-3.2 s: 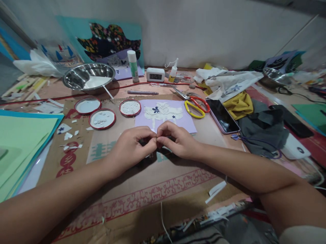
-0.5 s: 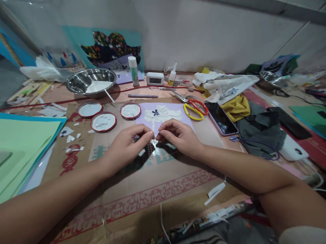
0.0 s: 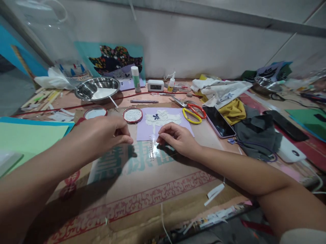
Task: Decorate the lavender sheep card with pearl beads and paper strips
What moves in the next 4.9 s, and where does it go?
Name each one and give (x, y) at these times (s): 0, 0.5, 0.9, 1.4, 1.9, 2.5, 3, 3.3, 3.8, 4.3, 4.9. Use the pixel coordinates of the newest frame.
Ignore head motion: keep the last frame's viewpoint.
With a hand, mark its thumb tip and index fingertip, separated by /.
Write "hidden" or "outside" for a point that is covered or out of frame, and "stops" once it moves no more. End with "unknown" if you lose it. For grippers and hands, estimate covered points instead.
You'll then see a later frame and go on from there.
left hand: (129, 138)/(122, 138) (124, 130)/(122, 133) (155, 139)/(156, 138) (155, 139)/(156, 143) (154, 141)/(156, 146) (156, 137)/(157, 144) (153, 142)/(155, 135) (148, 144)/(148, 141) (150, 149)/(148, 138) (148, 150)/(145, 138) (149, 149)/(156, 142)
right hand: (159, 135)/(160, 134) (159, 135)/(160, 135) (159, 139)/(160, 139) (158, 139)/(157, 138) (156, 140)/(157, 139) (157, 139)/(157, 136) (159, 141)/(158, 140) (161, 144)/(160, 144) (161, 141)/(159, 140) (159, 145)/(155, 144) (154, 148)/(153, 150)

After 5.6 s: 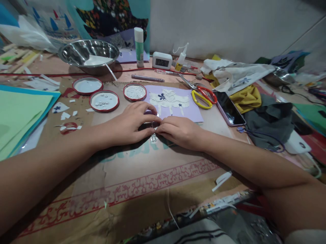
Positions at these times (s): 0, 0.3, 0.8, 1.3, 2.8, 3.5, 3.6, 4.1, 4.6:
clear sheet of adhesive pearl beads: (155, 134) (156, 134) (155, 135) (156, 134) (156, 129) (161, 131) (161, 131) (158, 130) (155, 133)
left hand: (156, 130)/(162, 124) (156, 130)/(162, 123) (155, 130)/(162, 124) (156, 131)/(163, 121) (131, 87)/(133, 87) (166, 120)/(164, 108) (166, 121)/(164, 111) (159, 116)/(160, 113) (155, 125)/(159, 123)
right hand: (159, 133)/(157, 134) (161, 133)/(159, 135) (161, 133)/(158, 135) (165, 133)/(159, 137) (165, 128)/(160, 129) (164, 122)/(161, 121) (164, 122)/(161, 122) (165, 122)/(162, 122) (160, 128)/(159, 129)

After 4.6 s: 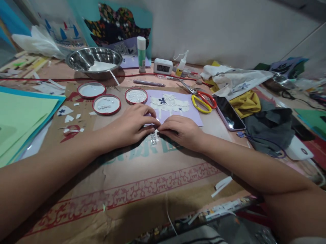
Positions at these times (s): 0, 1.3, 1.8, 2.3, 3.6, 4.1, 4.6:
left hand: (155, 129)/(159, 127) (155, 129)/(160, 126) (155, 129)/(158, 127) (155, 137)/(157, 138) (155, 137)/(156, 136) stops
right hand: (160, 132)/(159, 132) (161, 135)/(157, 136) (164, 137)/(161, 139) stops

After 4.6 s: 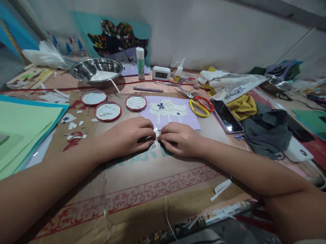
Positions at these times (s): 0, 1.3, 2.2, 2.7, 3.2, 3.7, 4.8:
left hand: (153, 140)/(155, 138) (137, 101)/(136, 108) (139, 100)/(137, 105) (137, 99)/(137, 104) (140, 106)/(139, 109) (138, 102)/(136, 104) (141, 106)/(141, 110)

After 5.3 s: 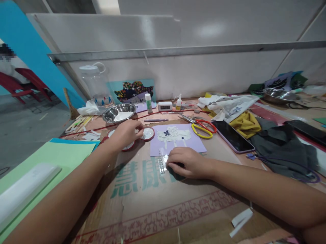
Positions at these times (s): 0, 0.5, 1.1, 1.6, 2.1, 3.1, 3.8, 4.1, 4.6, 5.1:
clear sheet of adhesive pearl beads: (164, 161) (163, 161) (163, 162) (163, 162) (164, 163) (163, 170) (164, 167) stops
left hand: (142, 131)/(142, 131) (139, 128)/(144, 130) (146, 133)/(146, 137) (146, 129)/(145, 130) (159, 147)/(160, 149) (164, 159)/(163, 159) (163, 164)/(164, 158) stops
right hand: (169, 166)/(168, 168) (169, 165)/(168, 169) (169, 165)/(168, 169) (169, 165)/(168, 168) (169, 158)/(166, 158) (167, 160)/(163, 162) (167, 162)/(166, 162) (169, 163)/(167, 164) (169, 163)/(167, 165) (170, 166)/(169, 167)

